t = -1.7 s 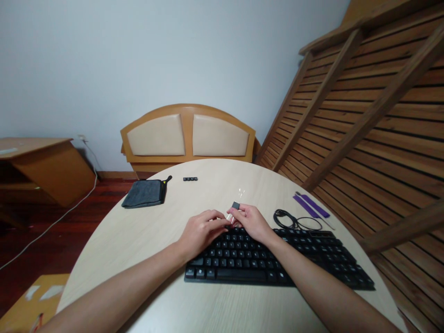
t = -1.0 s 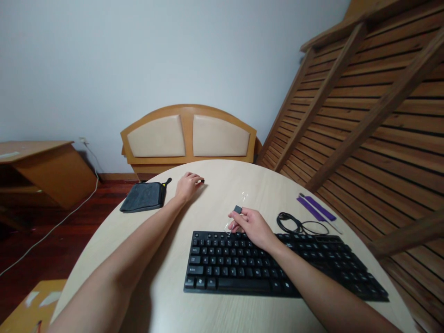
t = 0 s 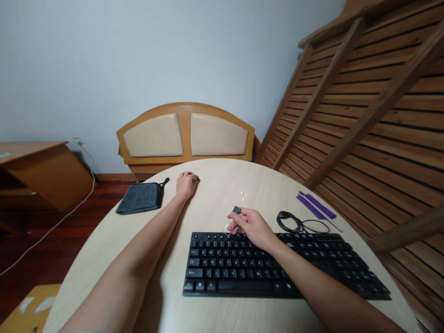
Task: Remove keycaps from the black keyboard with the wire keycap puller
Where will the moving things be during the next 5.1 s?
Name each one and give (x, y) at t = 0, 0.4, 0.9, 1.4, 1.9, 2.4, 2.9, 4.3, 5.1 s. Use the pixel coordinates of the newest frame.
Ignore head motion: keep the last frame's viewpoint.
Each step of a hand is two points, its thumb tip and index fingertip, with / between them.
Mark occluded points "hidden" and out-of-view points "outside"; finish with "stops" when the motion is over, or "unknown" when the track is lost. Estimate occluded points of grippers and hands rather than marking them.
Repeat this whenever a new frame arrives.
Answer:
black keyboard: (277, 265) (277, 265) (277, 265) (279, 265) (261, 267) stops
wire keycap puller with black handle: (237, 211) (237, 211) (235, 210) (220, 213) (211, 215) (202, 220) (204, 218) (215, 222) (214, 221)
left hand: (197, 181)/(198, 179) (197, 181)/(198, 179) (211, 187)/(213, 188) (221, 212)/(222, 214) (213, 210)/(210, 211) (207, 221)/(203, 220) (208, 221)/(208, 220) (219, 226)/(219, 230) (219, 224)/(218, 228)
right hand: (229, 214)/(228, 220) (229, 214)/(228, 220) (229, 214)/(228, 222) (235, 251)/(229, 229) (224, 287)/(217, 237) (220, 236)/(211, 238) (214, 232)/(214, 237) (227, 244)/(226, 240) (223, 244)/(221, 239)

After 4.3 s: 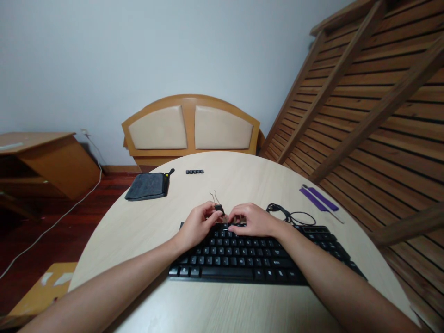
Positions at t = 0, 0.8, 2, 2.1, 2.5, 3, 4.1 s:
wire keycap puller with black handle: (219, 209) (218, 208) (213, 205) (215, 207) (215, 209) (207, 203) (207, 203)
black keycap: hidden hidden (227, 204) (225, 193) (213, 175) (208, 171) (205, 171)
left hand: (223, 213)/(223, 217) (223, 210)/(222, 215) (219, 206)/(217, 211) (220, 208)/(217, 212) (219, 210)/(219, 214) (211, 204)/(211, 207) (212, 204)/(211, 208)
right hand: (231, 230)/(229, 226) (227, 229)/(225, 225) (228, 206)/(225, 203) (226, 195)/(224, 193) (212, 177)/(211, 175) (208, 173)/(207, 171) (206, 178)/(206, 168)

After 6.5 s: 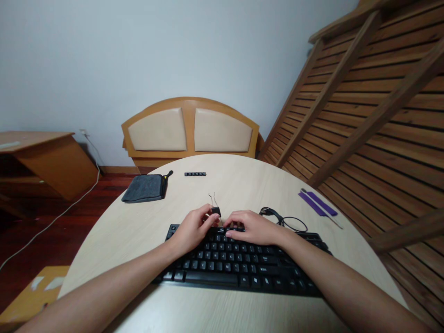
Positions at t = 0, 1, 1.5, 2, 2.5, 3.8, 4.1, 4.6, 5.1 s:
black keycap: hidden hidden hidden hidden hidden hidden (225, 212) (213, 180) (209, 173)
right hand: (228, 235)/(224, 230) (227, 235)/(224, 230) (227, 233)/(225, 231) (224, 234)/(224, 230) (223, 233)/(222, 229) (224, 234)/(219, 228) (226, 215)/(222, 210) (217, 182)/(214, 180) (212, 174)/(210, 173)

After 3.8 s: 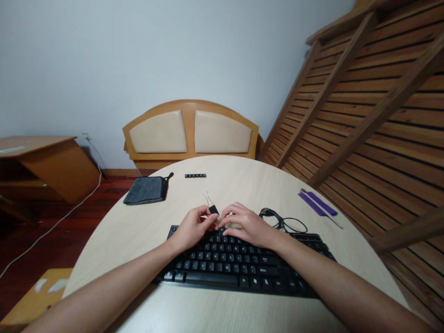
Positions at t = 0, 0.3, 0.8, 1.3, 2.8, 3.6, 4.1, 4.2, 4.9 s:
wire keycap puller with black handle: (213, 211) (211, 210) (213, 212) (213, 212) (215, 212) (222, 209) (226, 216) (227, 219) (220, 210)
black keycap: hidden (224, 213) (213, 182) (210, 175) stops
left hand: (220, 215)/(215, 221) (217, 213)/(213, 219) (216, 216)/(215, 222) (217, 216)/(214, 223) (219, 216)/(218, 222) (226, 214)/(224, 221) (228, 221)/(224, 229) (229, 224)/(224, 231) (226, 215)/(221, 222)
right hand: (224, 235)/(219, 229) (225, 216)/(222, 211) (217, 184)/(214, 181) (212, 176)/(210, 175) (227, 209)/(226, 208) (234, 236)/(228, 228) (234, 236)/(229, 229) (234, 236)/(230, 230) (227, 232)/(227, 232)

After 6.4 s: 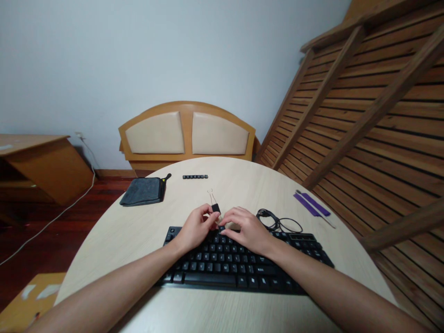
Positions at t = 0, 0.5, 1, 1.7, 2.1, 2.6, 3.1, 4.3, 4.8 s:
black keyboard: (243, 260) (243, 260) (243, 260) (243, 260) (243, 260) (243, 260) (243, 260) (233, 262) (233, 261)
black keycap: (222, 228) (227, 206) (217, 179) (210, 175) stops
right hand: (222, 233)/(220, 227) (229, 210)/(225, 205) (218, 182)/(215, 179) (214, 177)/(211, 175) (212, 177)/(210, 175) (212, 177)/(210, 174) (219, 196)/(218, 187) (227, 246)/(224, 234) (226, 246)/(223, 233)

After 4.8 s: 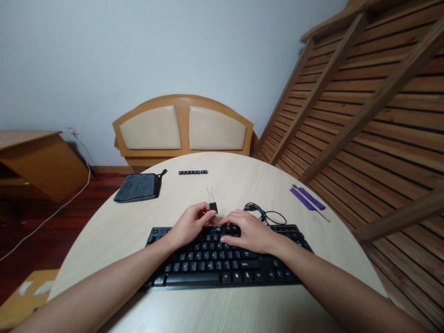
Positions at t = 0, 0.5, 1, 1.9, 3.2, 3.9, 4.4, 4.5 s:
black keycap: hidden hidden hidden hidden (215, 225) (221, 177) (214, 171) (212, 171)
left hand: (218, 213)/(214, 220) (219, 216)/(216, 224) (218, 219)/(215, 225) (218, 213)/(213, 220) (214, 207)/(207, 215) (215, 210)/(211, 217) stops
right hand: (222, 240)/(219, 228) (222, 240)/(220, 229) (223, 233)/(221, 229) (217, 231)/(218, 229) (216, 229)/(213, 225) (223, 180)/(220, 177) (217, 172)/(214, 171) (215, 171)/(213, 170)

